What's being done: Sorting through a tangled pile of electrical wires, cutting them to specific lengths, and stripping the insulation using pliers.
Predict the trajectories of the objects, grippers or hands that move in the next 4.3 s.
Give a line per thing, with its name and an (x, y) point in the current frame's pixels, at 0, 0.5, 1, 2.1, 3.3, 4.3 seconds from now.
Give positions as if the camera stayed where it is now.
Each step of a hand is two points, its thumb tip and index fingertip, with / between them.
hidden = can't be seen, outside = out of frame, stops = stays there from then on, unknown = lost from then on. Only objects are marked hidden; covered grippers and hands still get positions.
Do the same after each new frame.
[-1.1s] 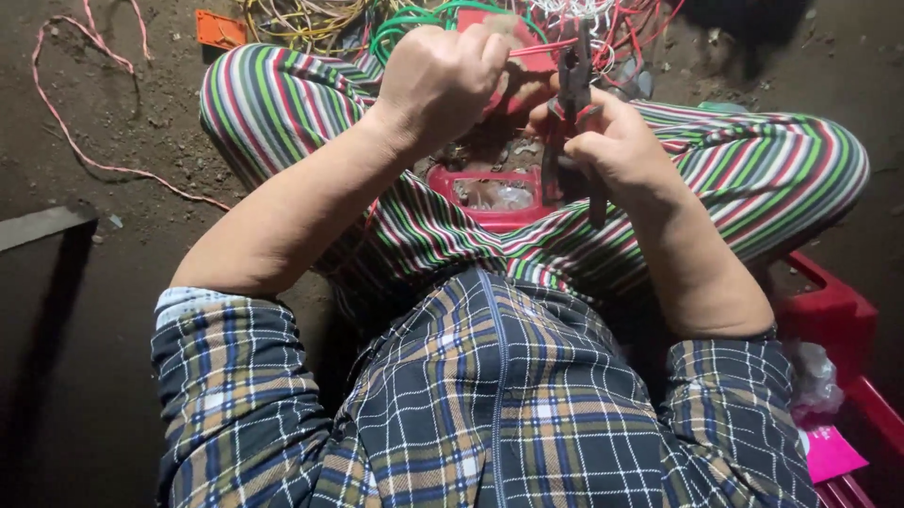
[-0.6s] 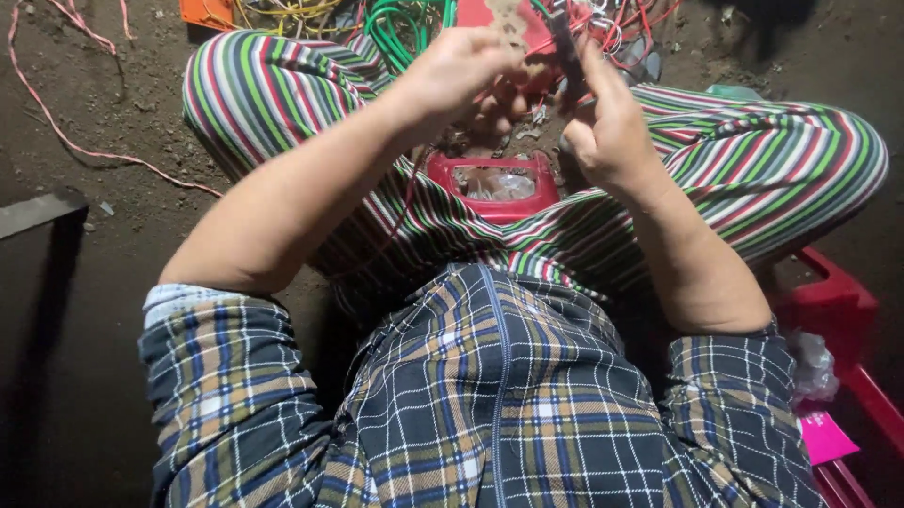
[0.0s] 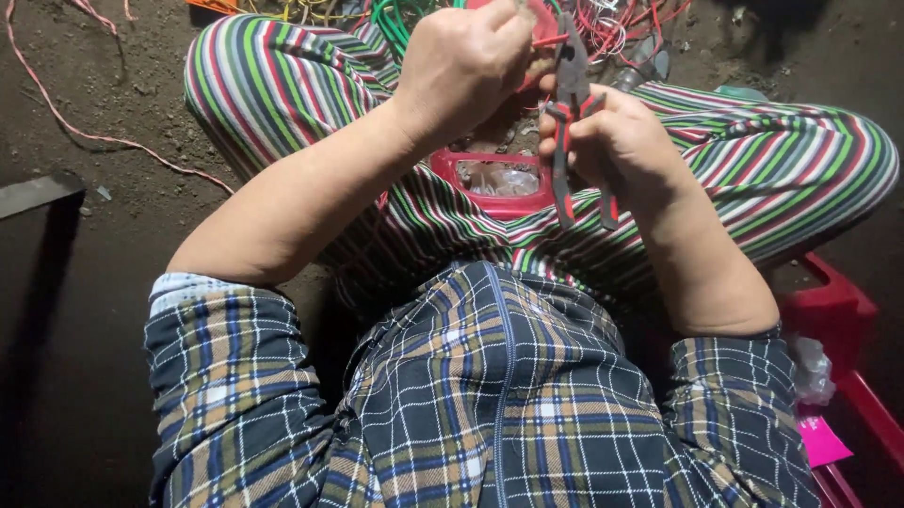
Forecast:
red and black pliers: (573, 110) (563, 107) (595, 93) (600, 94) (601, 71) (556, 89)
red twisted wire: (541, 42) (540, 35) (541, 60) (535, 70) (533, 74) (508, 87)
left hand: (546, 50)/(518, 36) (534, 51)/(521, 49) (527, 62)/(539, 69) (514, 94)/(530, 100) (511, 81)/(529, 92) (496, 65)/(507, 82)
right hand: (584, 136)/(548, 86) (570, 141)/(535, 90) (595, 125)/(575, 68) (602, 141)/(578, 71) (605, 129)/(609, 25) (567, 133)/(562, 60)

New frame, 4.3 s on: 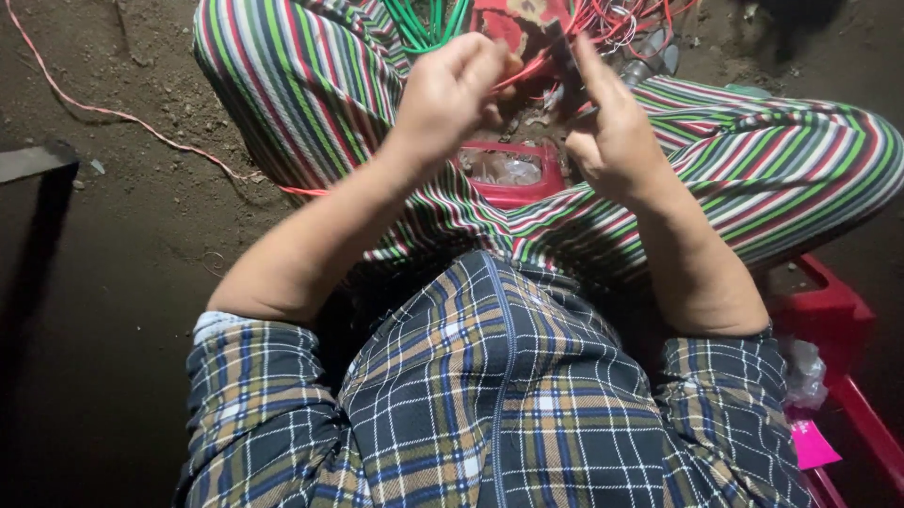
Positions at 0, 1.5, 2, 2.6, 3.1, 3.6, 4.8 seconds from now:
red and black pliers: (566, 79) (557, 105) (551, 128) (540, 92) (531, 137) (529, 98) (532, 103)
red twisted wire: (517, 76) (504, 81) (498, 63) (503, 69) (500, 69) (502, 61) (497, 67)
left hand: (506, 53)/(516, 71) (490, 78)/(501, 106) (483, 65)/(460, 71) (490, 61)/(487, 85) (502, 83)/(476, 73) (492, 67)/(492, 81) (486, 81)/(470, 70)
right hand: (576, 125)/(574, 48) (565, 144)/(534, 95) (565, 155)/(515, 106) (557, 139)/(554, 47) (545, 158)/(513, 117) (551, 153)/(520, 69) (545, 155)/(512, 81)

